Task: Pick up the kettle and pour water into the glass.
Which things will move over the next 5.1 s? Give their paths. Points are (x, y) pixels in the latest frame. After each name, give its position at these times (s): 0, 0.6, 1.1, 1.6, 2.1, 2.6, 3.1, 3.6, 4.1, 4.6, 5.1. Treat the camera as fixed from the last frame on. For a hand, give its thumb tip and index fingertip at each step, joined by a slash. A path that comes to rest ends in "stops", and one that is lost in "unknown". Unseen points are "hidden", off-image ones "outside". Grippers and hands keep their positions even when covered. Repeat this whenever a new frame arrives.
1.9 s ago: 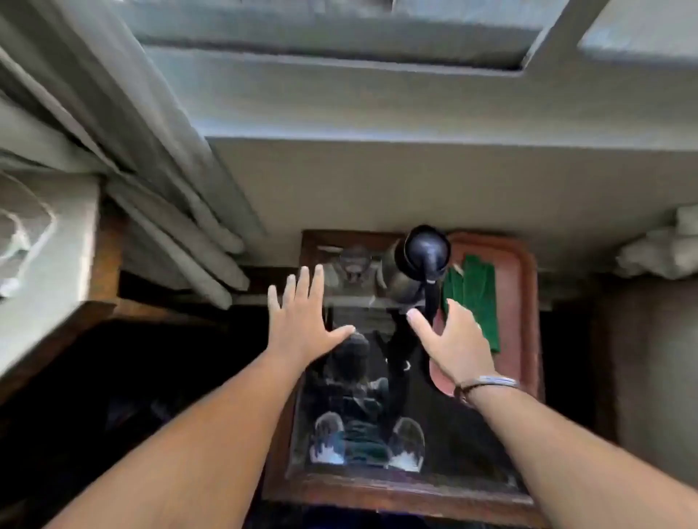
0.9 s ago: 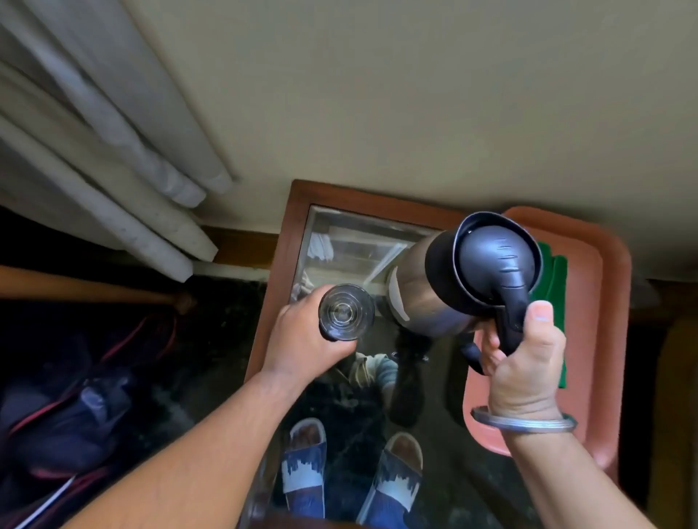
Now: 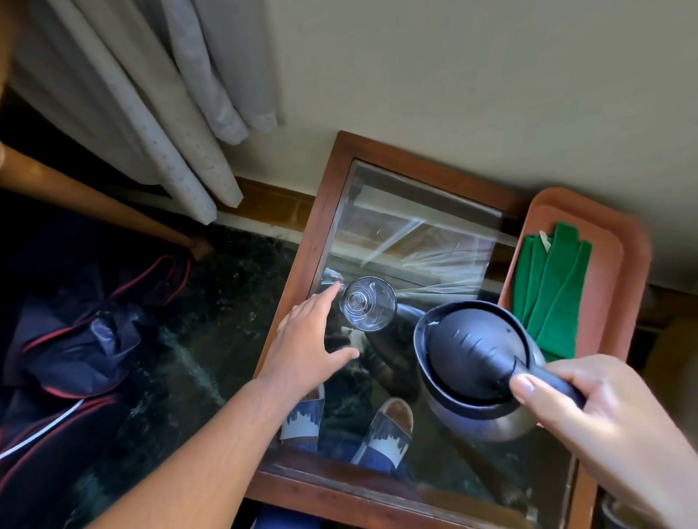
steel kettle with black lid and handle: (478, 371) (433, 362) (408, 354) (402, 355) (403, 347) (400, 336) (404, 342) (414, 350) (420, 343) (432, 343) (428, 343)
left hand: (362, 345)/(337, 275) (357, 382)/(318, 288) (354, 385)/(320, 297) stops
right hand: (512, 378)/(531, 412) (433, 353)/(506, 381) (401, 338)/(484, 382) (390, 334)/(477, 378) (381, 329)/(473, 369) (379, 323)/(470, 352) (375, 325)/(464, 350) (383, 325)/(480, 357) (389, 322)/(491, 353) (404, 320)/(504, 351) (396, 326)/(500, 348)

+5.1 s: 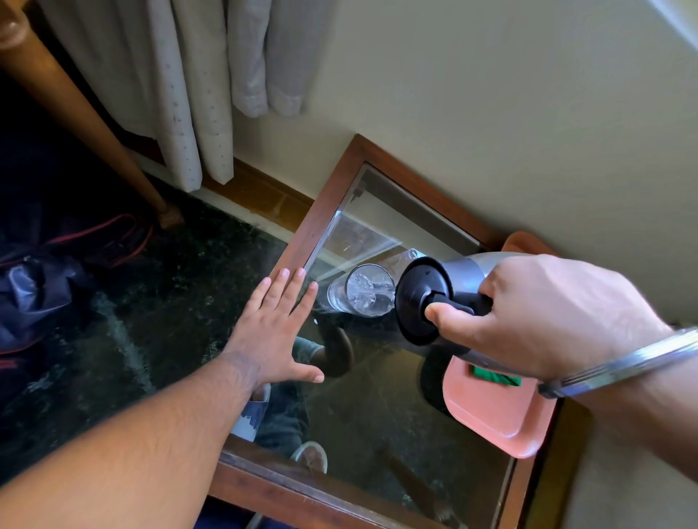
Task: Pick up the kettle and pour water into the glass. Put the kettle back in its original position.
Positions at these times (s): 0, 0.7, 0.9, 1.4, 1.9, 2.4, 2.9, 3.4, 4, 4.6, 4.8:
steel kettle with black lid and handle: (467, 307) (455, 305) (459, 302) (476, 304) (470, 310) (461, 317) (431, 370) (478, 327) (524, 242) (501, 228) (501, 228)
clear drinking glass: (362, 291) (362, 291) (362, 291) (362, 291) (362, 291) (362, 291) (362, 291) (362, 291) (407, 221) (418, 190) (419, 191)
green rag: (496, 376) (496, 376) (496, 376) (496, 376) (496, 376) (496, 376) (496, 376) (496, 376) (496, 376) (496, 376) (520, 318)
left hand: (329, 371)/(310, 278) (327, 374)/(309, 287) (327, 374)/(309, 287) (328, 372)/(309, 289) (327, 373)/(310, 288) (327, 374)/(312, 285) (328, 375)/(311, 288) (375, 326)/(359, 240) (423, 253)/(421, 187) (430, 218)/(419, 150) (405, 241)/(380, 169)
right hand: (425, 297)/(512, 329) (409, 301)/(501, 326) (409, 300)/(502, 328) (429, 303)/(527, 332) (419, 309)/(519, 339) (426, 311)/(515, 347) (465, 334)/(494, 403) (564, 342)/(520, 402) (609, 249)/(539, 301) (551, 271)/(521, 275) (497, 333)/(514, 354)

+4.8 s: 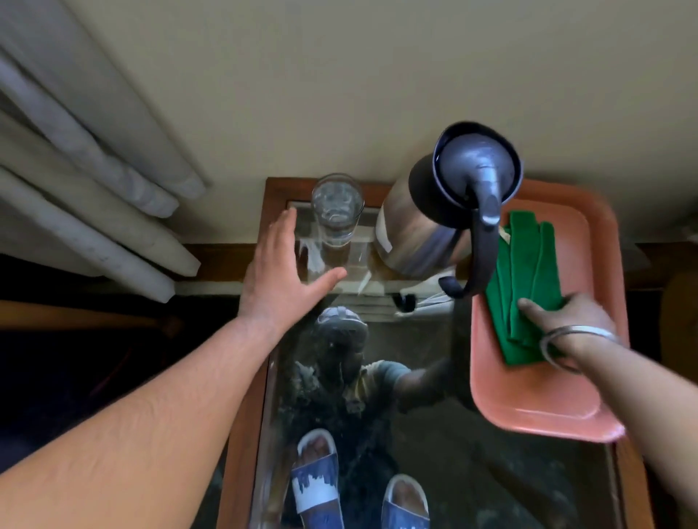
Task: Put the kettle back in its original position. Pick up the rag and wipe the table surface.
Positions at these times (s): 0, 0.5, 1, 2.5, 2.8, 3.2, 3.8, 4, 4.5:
green rag: (523, 286) (474, 403) (374, 358) (351, 365) (400, 403) (394, 381) (392, 457) (392, 463) (487, 471)
left hand: (346, 269)/(290, 207) (315, 408)/(264, 350) (318, 418)/(266, 351) (321, 431)/(272, 363) (321, 430)/(273, 359) (320, 429)/(272, 359) (317, 421)/(271, 357) (319, 423)/(270, 358) (354, 416)/(314, 337)
right hand: (518, 302)/(552, 314) (492, 394)/(469, 359) (352, 340)/(369, 297) (326, 378)/(333, 333) (375, 400)/(386, 360) (376, 386)/(376, 344) (415, 486)/(466, 463) (422, 469)/(429, 516) (480, 413)/(483, 411)

